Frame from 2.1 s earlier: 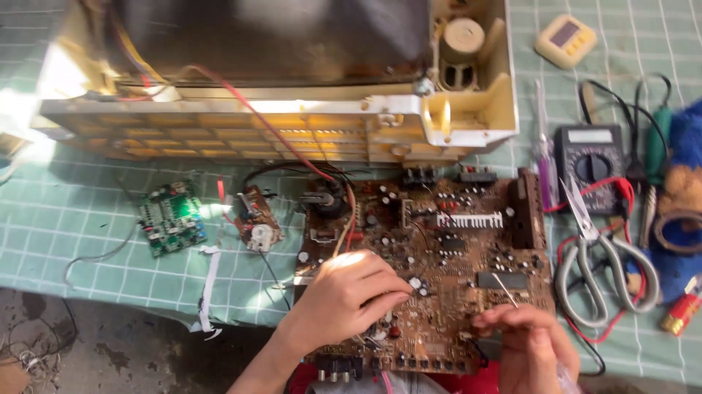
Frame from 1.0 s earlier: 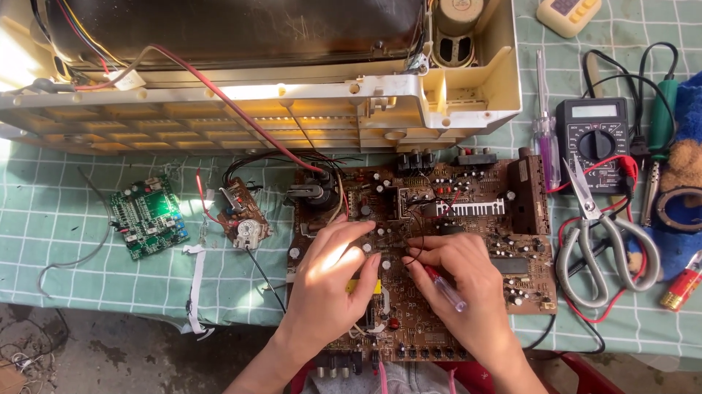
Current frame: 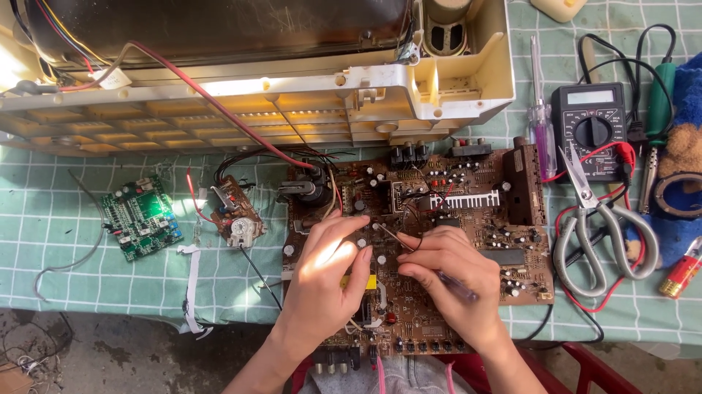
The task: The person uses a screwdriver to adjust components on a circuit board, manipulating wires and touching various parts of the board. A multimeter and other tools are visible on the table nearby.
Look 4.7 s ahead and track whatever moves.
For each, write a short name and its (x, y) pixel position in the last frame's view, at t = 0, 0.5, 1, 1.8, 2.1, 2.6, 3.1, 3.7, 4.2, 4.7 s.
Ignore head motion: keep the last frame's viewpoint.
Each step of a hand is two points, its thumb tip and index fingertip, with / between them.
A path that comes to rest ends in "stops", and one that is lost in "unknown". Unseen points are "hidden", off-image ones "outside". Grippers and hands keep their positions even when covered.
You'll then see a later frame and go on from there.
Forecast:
small screwdriver with clear purple handle: (434, 271) (427, 275) (431, 251) (431, 288) (421, 298) (407, 301) (404, 305) (412, 303) stops
left hand: (369, 251)/(355, 271) (368, 250)/(353, 270) (366, 252)/(351, 274) (373, 257)/(379, 230) (373, 257)/(383, 229) (375, 255)/(389, 226) (376, 254)/(392, 224) (373, 253)/(387, 226) stops
right hand: (403, 269)/(399, 265) (389, 264)/(402, 264) (404, 226)/(396, 261) (408, 276)/(399, 269) (400, 281)/(395, 270) (397, 280)/(392, 270) (394, 281)/(391, 270) (396, 274)/(395, 264) stops

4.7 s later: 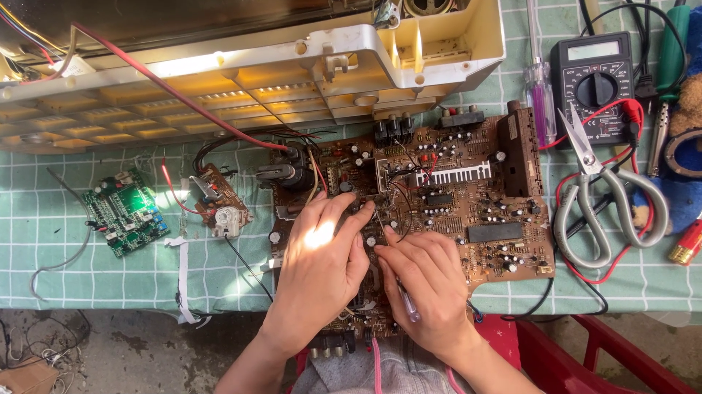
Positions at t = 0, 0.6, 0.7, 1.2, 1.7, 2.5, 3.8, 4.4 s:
small screwdriver with clear purple handle: (399, 282) (401, 281) (400, 283) (408, 324) (420, 332) stops
left hand: (356, 237)/(369, 206) (357, 238)/(370, 207) (357, 237)/(370, 207) (365, 221)/(362, 228) (369, 215)/(350, 236) (388, 228)/(364, 223) (386, 226)/(351, 226) (364, 205)/(364, 219)
right hand: (382, 258)/(379, 249) (385, 259)/(381, 248) (386, 261)/(381, 250) (390, 299)/(386, 285) (395, 305)/(394, 291) (400, 308)/(398, 294) (402, 306)/(399, 291) (400, 303)/(397, 288)

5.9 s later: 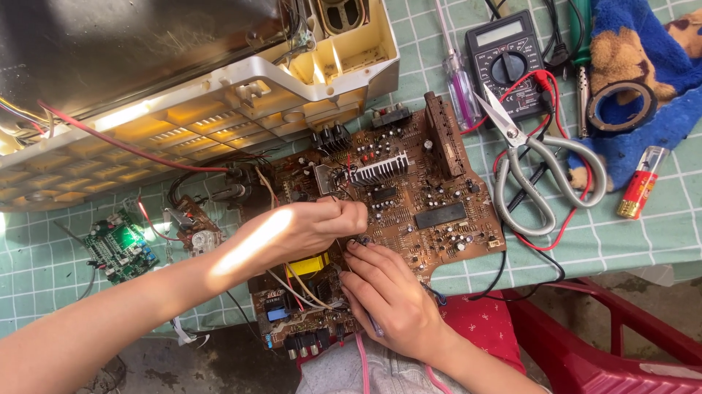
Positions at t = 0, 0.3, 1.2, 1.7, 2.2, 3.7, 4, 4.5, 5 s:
small screwdriver with clear purple handle: (370, 314) (371, 314) (372, 317) (373, 314) (377, 336) (349, 291) (351, 292) (353, 294) (360, 295)
thin black and red wires: (347, 194) (351, 193) (348, 190) (338, 174) (333, 174) (329, 191) (341, 189) (343, 190) (332, 184)
beige wire pair: (285, 270) (285, 270) (285, 270) (285, 270) (298, 256) (292, 258) stops
left hand: (329, 204)/(340, 205) (325, 210)/(343, 212) (325, 192)/(350, 207) (294, 189)/(332, 195) (315, 266)/(316, 246) (312, 207)/(284, 225) (320, 212)/(315, 216) (320, 212)/(316, 220) (325, 215)/(317, 221)
right hand: (346, 289)/(342, 276) (346, 288)/(342, 276) (347, 287)/(344, 276) (346, 285)/(342, 276) (344, 312)/(334, 296) (329, 281)/(320, 262) (330, 279)/(322, 260) (332, 278)/(324, 261) (337, 279)/(328, 261)

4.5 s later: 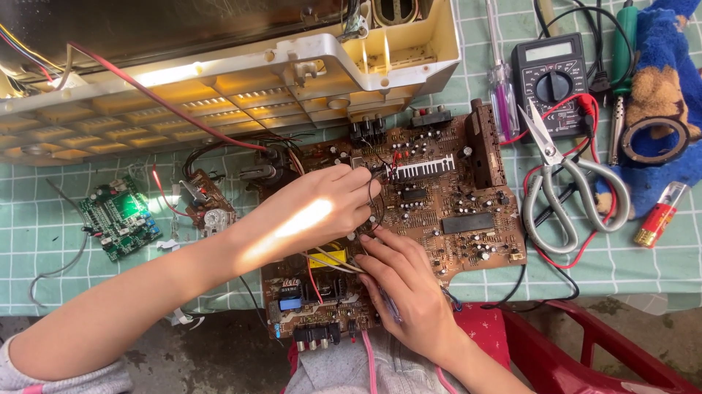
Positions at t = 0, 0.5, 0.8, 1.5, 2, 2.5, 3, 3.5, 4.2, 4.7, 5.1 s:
small screwdriver with clear purple handle: (385, 295) (394, 297) (407, 281) (403, 273) (403, 264) (385, 238) (383, 236) (383, 236) (382, 232) (382, 230) (395, 237)
thin black and red wires: (380, 188) (369, 180) (376, 180) (379, 174) stops
left hand: (353, 207)/(347, 215) (358, 211)/(348, 216) (361, 205)/(373, 196) (357, 237)/(357, 207) (347, 239)/(348, 221) (343, 236)/(347, 218) (343, 237)/(347, 222) (343, 239)/(346, 218) (341, 236)/(347, 219) (344, 240)/(348, 222) (335, 236)/(346, 220)
right hand: (364, 277)/(358, 259) (370, 278)/(364, 259) (395, 267)/(383, 251) (391, 256)/(381, 222) (390, 253)/(389, 238) (388, 249)/(388, 230) (400, 246)/(382, 229) (396, 248)/(382, 226) (393, 239)/(380, 223) (394, 237)/(381, 218) (392, 242)/(393, 225)

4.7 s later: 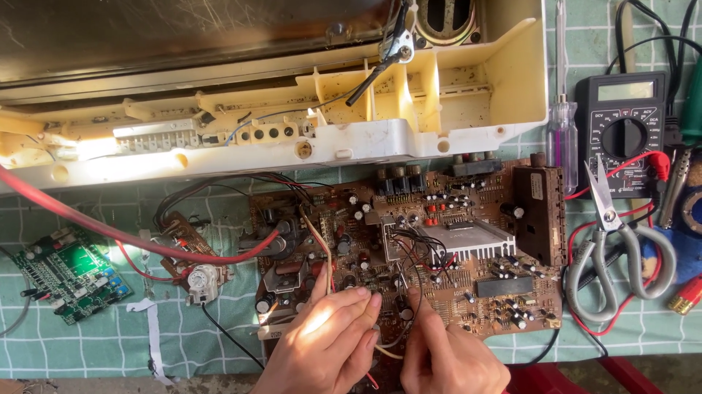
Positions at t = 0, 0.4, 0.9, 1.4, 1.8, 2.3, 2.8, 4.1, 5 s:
small screwdriver with clear purple handle: (414, 303) (431, 314) (450, 320) (441, 306) (435, 297) (431, 293) (425, 288) hidden hidden
right hand: (428, 311)/(413, 289) (427, 319)/(428, 298) (448, 319)/(440, 304) (434, 294)/(434, 292) (435, 294)/(437, 283) (435, 295)/(434, 289) (428, 291)/(430, 283) (435, 293)/(410, 237) (434, 298)/(417, 248)

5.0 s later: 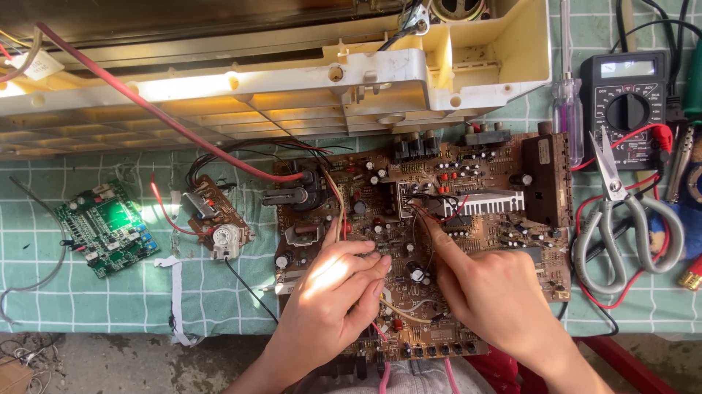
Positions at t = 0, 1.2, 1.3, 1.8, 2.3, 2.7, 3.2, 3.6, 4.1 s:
right hand: (442, 267)/(426, 218) (437, 255)/(427, 221) (437, 257)/(429, 223) (435, 258)/(430, 226) (457, 274)/(439, 225) (434, 258)/(422, 207) (450, 254)/(421, 212) (439, 252)/(420, 202) (442, 253)/(428, 222)

